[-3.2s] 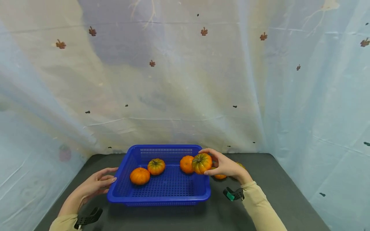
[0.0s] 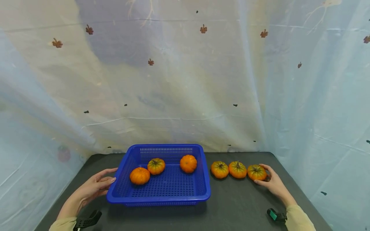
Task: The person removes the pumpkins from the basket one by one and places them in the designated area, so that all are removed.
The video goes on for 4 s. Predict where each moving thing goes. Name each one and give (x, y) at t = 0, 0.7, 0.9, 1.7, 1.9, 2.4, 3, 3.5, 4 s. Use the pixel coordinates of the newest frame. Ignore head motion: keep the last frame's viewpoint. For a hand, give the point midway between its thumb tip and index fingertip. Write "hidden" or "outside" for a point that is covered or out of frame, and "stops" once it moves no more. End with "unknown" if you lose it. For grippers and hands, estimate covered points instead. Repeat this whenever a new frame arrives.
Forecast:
right hand: (255, 172) (255, 171) (255, 171) (260, 168) (260, 166) (252, 159) (235, 154) (221, 153) (208, 153)

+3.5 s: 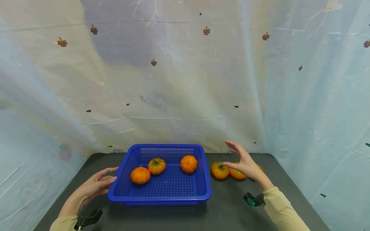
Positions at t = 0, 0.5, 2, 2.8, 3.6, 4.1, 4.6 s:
right hand: (222, 153) (208, 154) (181, 150) (181, 147) (181, 151) (183, 159) (183, 162)

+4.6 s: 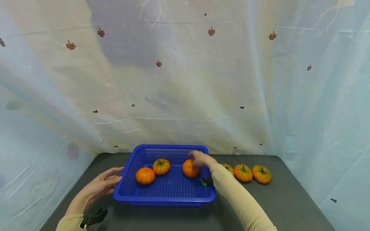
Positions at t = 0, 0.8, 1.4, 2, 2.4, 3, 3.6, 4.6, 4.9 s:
small orange pumpkin: (191, 169) (187, 172) (187, 174) (188, 178) (188, 180) (190, 177) (201, 170) (228, 169) (233, 173)
right hand: (188, 163) (184, 172) (182, 173) (182, 176) (183, 179) (186, 176) (198, 170) (228, 168) (233, 173)

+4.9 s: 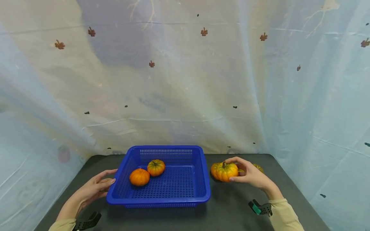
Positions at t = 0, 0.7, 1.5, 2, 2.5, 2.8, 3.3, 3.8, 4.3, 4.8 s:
small orange pumpkin: (227, 171) (229, 186) (224, 189) (223, 188) (224, 188) (223, 188) stops
right hand: (227, 171) (228, 184) (225, 189) (225, 188) (225, 188) (225, 188) (228, 184) (226, 171) (210, 162) (191, 158)

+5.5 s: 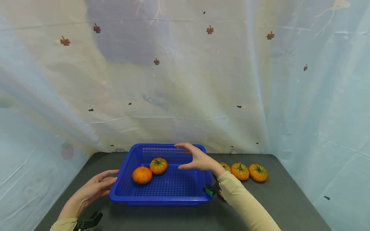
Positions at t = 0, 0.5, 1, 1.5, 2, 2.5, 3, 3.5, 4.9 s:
small orange pumpkin: (158, 166) (158, 166) (158, 166) (159, 166) (158, 166) (158, 166) (159, 168) (160, 174) (162, 181)
right hand: (174, 157) (165, 158) (158, 162) (154, 166) (153, 166) (154, 167) (154, 167) (154, 172) (159, 180)

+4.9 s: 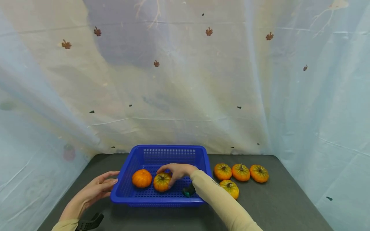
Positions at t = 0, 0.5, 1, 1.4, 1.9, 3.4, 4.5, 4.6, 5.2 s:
small orange pumpkin: (162, 182) (164, 181) (167, 174) (171, 169) (181, 169) (234, 173) (251, 186) (251, 187) (250, 191)
right hand: (159, 182) (161, 180) (164, 173) (169, 168) (179, 168) (234, 172) (251, 185) (251, 186) (250, 189)

